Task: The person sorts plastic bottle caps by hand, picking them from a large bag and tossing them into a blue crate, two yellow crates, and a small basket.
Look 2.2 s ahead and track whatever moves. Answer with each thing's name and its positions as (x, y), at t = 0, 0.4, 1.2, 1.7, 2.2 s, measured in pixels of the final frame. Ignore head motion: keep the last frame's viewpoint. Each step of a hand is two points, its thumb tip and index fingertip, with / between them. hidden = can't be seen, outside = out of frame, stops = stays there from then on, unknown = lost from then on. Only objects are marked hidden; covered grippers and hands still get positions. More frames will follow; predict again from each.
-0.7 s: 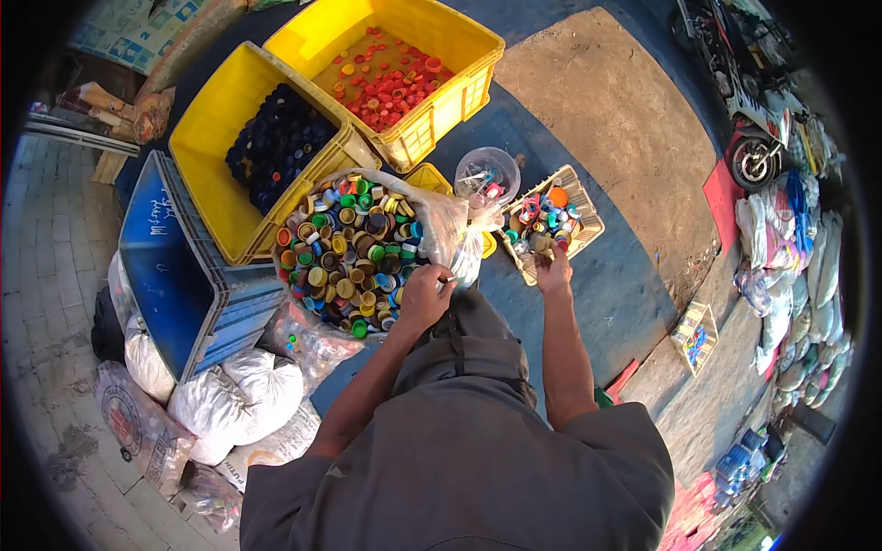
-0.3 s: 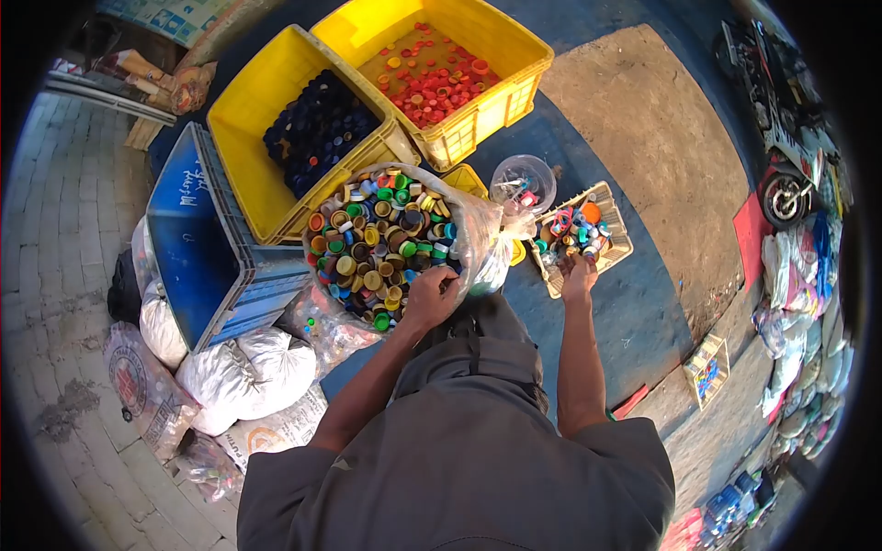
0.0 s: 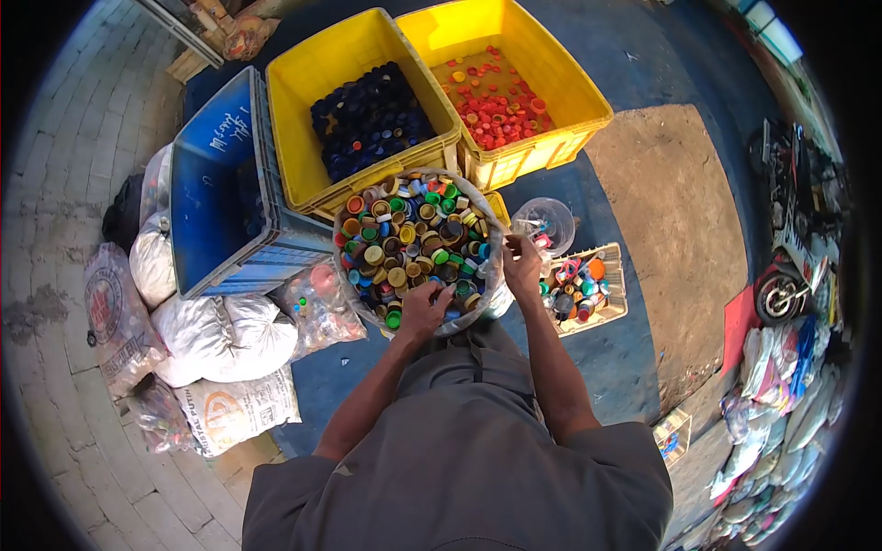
yellow bottle cap: hidden hidden hidden (504, 237) (511, 266)
left hand: (451, 290)/(444, 296) (395, 303)/(396, 309) (403, 306)/(402, 311) (420, 274)/(413, 261) (427, 257)/(421, 251)
right hand: (507, 246)/(510, 238) (462, 202)/(458, 191) (459, 238)/(460, 216) (499, 247)/(506, 229) (512, 269)/(507, 251)

